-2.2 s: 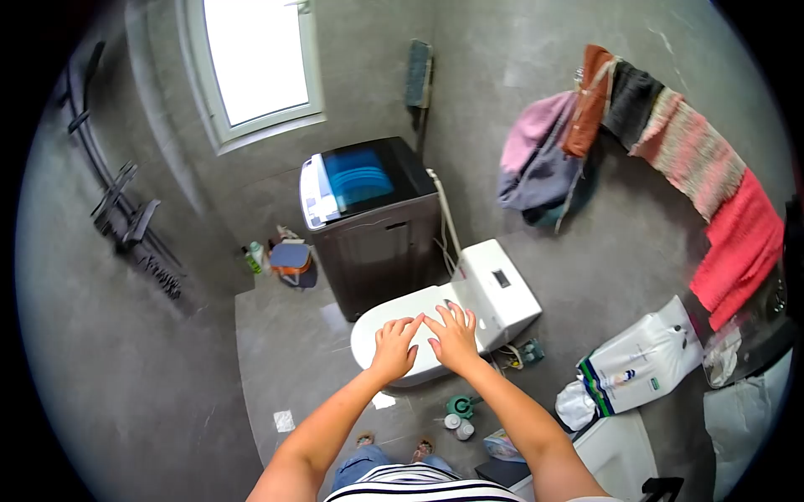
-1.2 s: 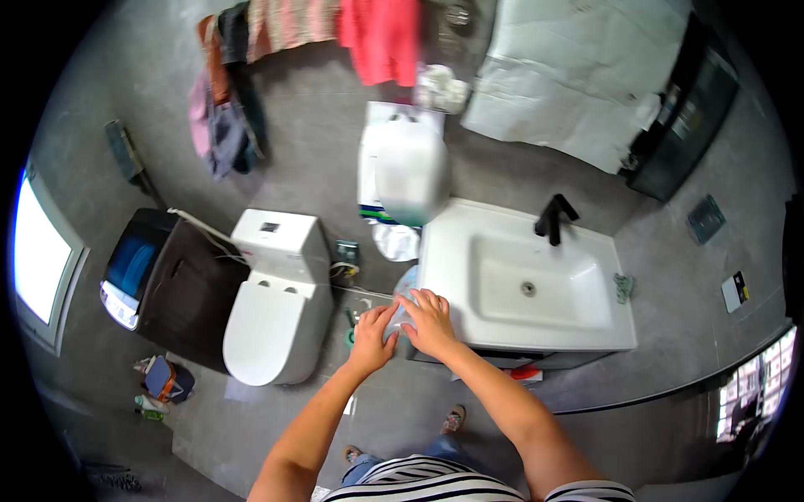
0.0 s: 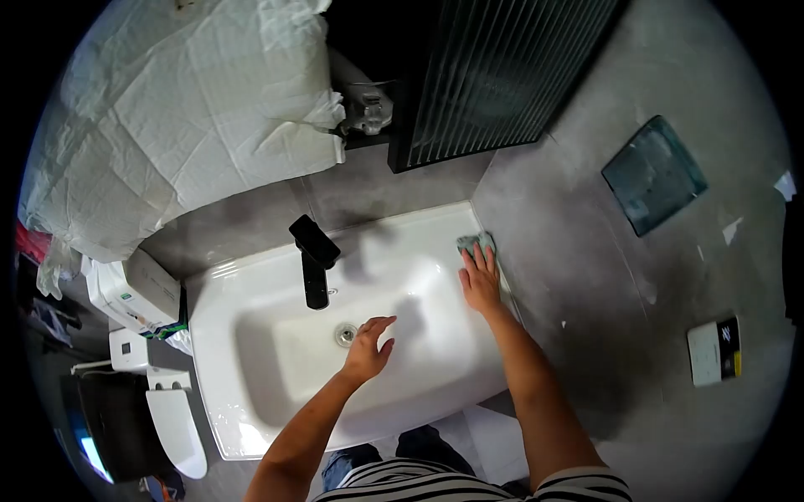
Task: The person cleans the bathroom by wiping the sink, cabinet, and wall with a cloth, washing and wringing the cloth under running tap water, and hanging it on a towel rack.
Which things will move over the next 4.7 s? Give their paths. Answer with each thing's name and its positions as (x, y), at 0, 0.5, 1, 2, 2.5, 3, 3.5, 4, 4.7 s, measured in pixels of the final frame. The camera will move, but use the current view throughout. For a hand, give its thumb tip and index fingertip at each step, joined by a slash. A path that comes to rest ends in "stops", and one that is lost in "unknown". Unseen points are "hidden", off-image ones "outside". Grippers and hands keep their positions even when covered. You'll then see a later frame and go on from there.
green cleaning cloth: (476, 246) (459, 220) (420, 221) (475, 280) (481, 313) (478, 317) (507, 334) (433, 381) (333, 435)
left hand: (392, 342)/(395, 319) (404, 317)/(403, 292) (376, 332)/(373, 309) (426, 313)/(432, 291) (428, 333)/(437, 312) (439, 344)/(445, 323) (436, 364)/(445, 347) (403, 375)/(411, 358) (282, 442)/(267, 422)
right hand: (462, 271)/(464, 250) (445, 248)/(453, 229) (402, 255)/(408, 232) (458, 324)/(471, 295) (471, 348)/(476, 322) (475, 348)/(476, 325) (496, 366)/(502, 347) (446, 408)/(441, 389) (369, 459)/(352, 445)

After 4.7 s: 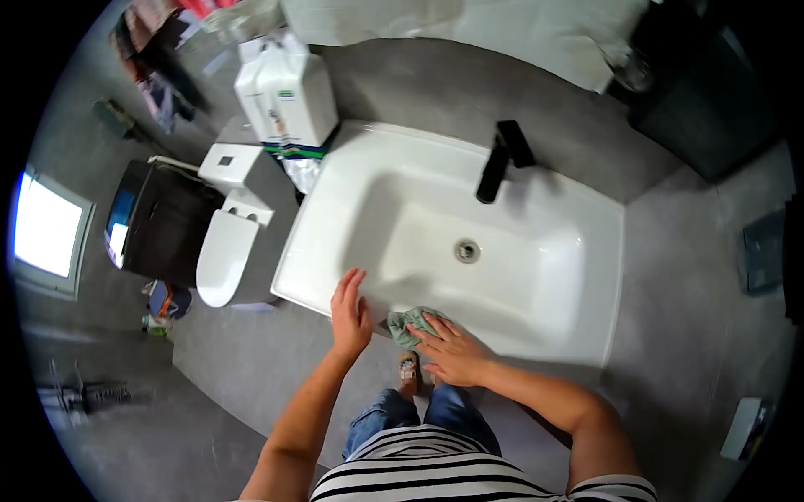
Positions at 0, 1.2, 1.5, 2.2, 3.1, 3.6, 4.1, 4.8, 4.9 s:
green cleaning cloth: (412, 325) (346, 144) (338, 144) (409, 203) (480, 232) (482, 218) (479, 228) stops
left hand: (359, 302)/(364, 274) (296, 212)/(294, 185) (314, 191)/(315, 165) (387, 204)/(380, 182) (451, 206)/(457, 214) (466, 192)/(484, 197) (467, 199)/(477, 208) (475, 211)/(488, 224) (474, 209)/(482, 221)
right hand: (427, 368)/(420, 345) (342, 168)/(347, 149) (338, 167)/(339, 152) (415, 210)/(412, 184) (498, 224)/(495, 226) (532, 177)/(527, 161) (497, 209)/(491, 207) (472, 223)/(480, 219) (483, 210)/(481, 223)

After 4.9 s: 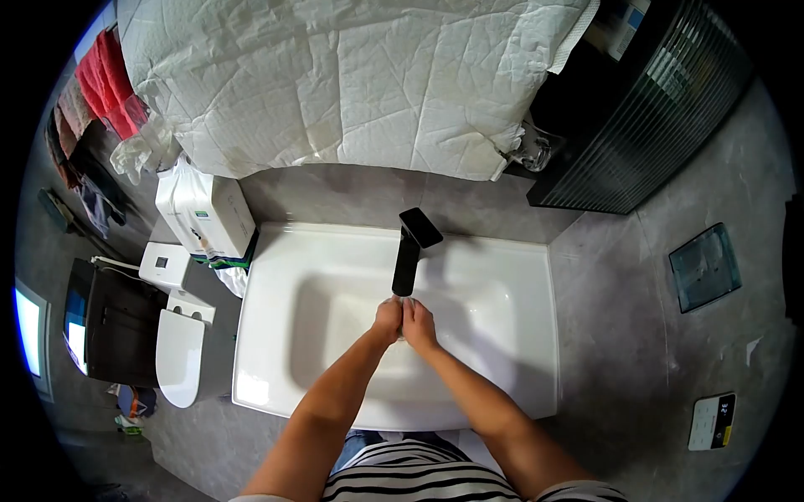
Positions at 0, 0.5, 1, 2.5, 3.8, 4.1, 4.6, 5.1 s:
green cleaning cloth: (400, 309) (404, 309) (393, 313) (356, 336) (328, 326) (323, 325) (332, 316) (282, 225)
left hand: (397, 292)/(407, 300) (392, 292)/(406, 295) (397, 311)/(398, 302) (365, 344)/(362, 341) (304, 318)/(319, 318) (293, 310)/(320, 312) (310, 316)/(319, 304) (284, 260)/(274, 245)
right hand: (403, 297)/(406, 307) (423, 296)/(425, 284) (421, 325)/(412, 293) (372, 346)/(355, 324) (347, 320)/(343, 305) (331, 330)/(327, 300) (343, 300)/(348, 276) (299, 227)/(276, 210)

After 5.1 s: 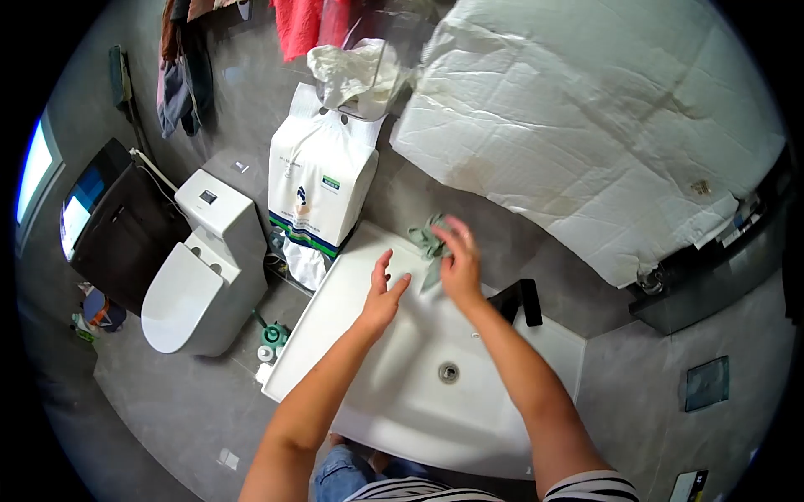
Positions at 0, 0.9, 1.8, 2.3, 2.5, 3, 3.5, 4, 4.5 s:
green cleaning cloth: (431, 243) (438, 216) (468, 255) (457, 242) (452, 251) (532, 241) (564, 298) (550, 319) (584, 303)
left hand: (409, 276)/(394, 254) (395, 275)/(397, 259) (457, 314)/(460, 306) (460, 319)/(463, 314) (449, 324)/(454, 318) (489, 324)/(494, 318) (536, 360)/(540, 357) (538, 363)/(541, 362) (561, 363)/(563, 363)
right hand: (445, 253)/(435, 227) (451, 237)/(429, 219) (463, 272)/(451, 258) (448, 256)/(434, 242) (454, 260)/(443, 246) (504, 269)/(520, 234) (533, 305)/(541, 280) (521, 323)/(519, 303) (571, 322)/(573, 302)

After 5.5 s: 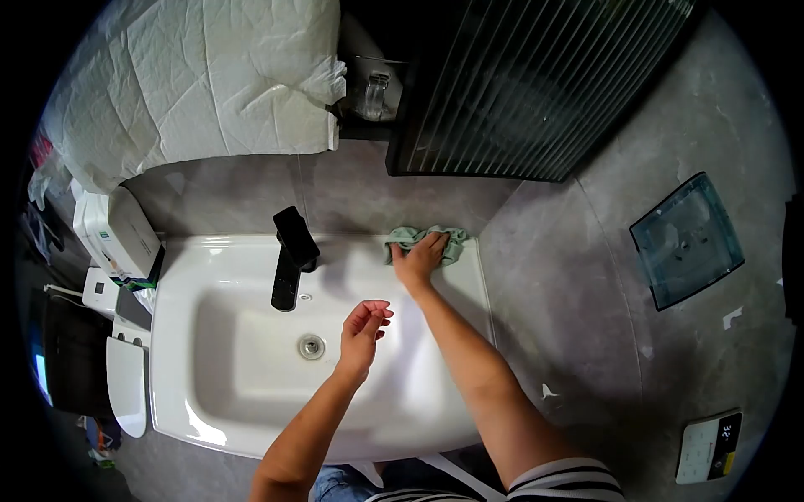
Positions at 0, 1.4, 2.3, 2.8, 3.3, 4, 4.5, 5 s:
green cleaning cloth: (426, 243) (565, 236) (592, 336) (588, 361) (571, 360) (485, 340) (414, 250) (409, 243)
left hand: (381, 310)/(388, 308) (439, 318)/(448, 316) (480, 353)/(490, 351) (484, 370)/(494, 366) (482, 380)/(492, 377) (447, 364)/(452, 353) (397, 329)/(401, 323) (366, 329)/(371, 323)
right hand: (393, 244)/(434, 227) (549, 258)/(559, 226) (580, 360)/(592, 331) (578, 390)/(594, 362) (564, 383)/(575, 357) (472, 351)/(482, 326) (403, 276)/(401, 259) (391, 270)/(390, 249)

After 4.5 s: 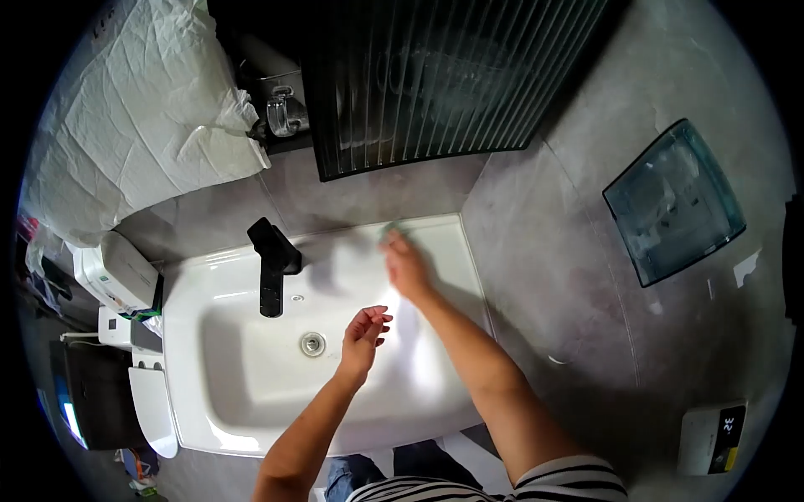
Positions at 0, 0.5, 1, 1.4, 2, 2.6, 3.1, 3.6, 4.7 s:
green cleaning cloth: (394, 235) (388, 229) (424, 278) (403, 247) (333, 277) (437, 266) (466, 338) (318, 437) (186, 286)
left hand: (382, 319)/(386, 312) (353, 322)/(357, 316) (371, 339)/(376, 333) (358, 356)/(362, 349) (333, 367)/(338, 361) (374, 359)/(380, 353) (377, 380)/(383, 375) (286, 423)/(291, 416) (190, 389)/(174, 366)
right hand: (387, 262)/(382, 246) (374, 258)/(369, 238) (409, 308)/(415, 282) (397, 259)/(399, 245) (353, 296)/(331, 283) (431, 283)/(428, 266) (468, 364)/(463, 347) (330, 468)/(316, 452) (182, 303)/(174, 289)

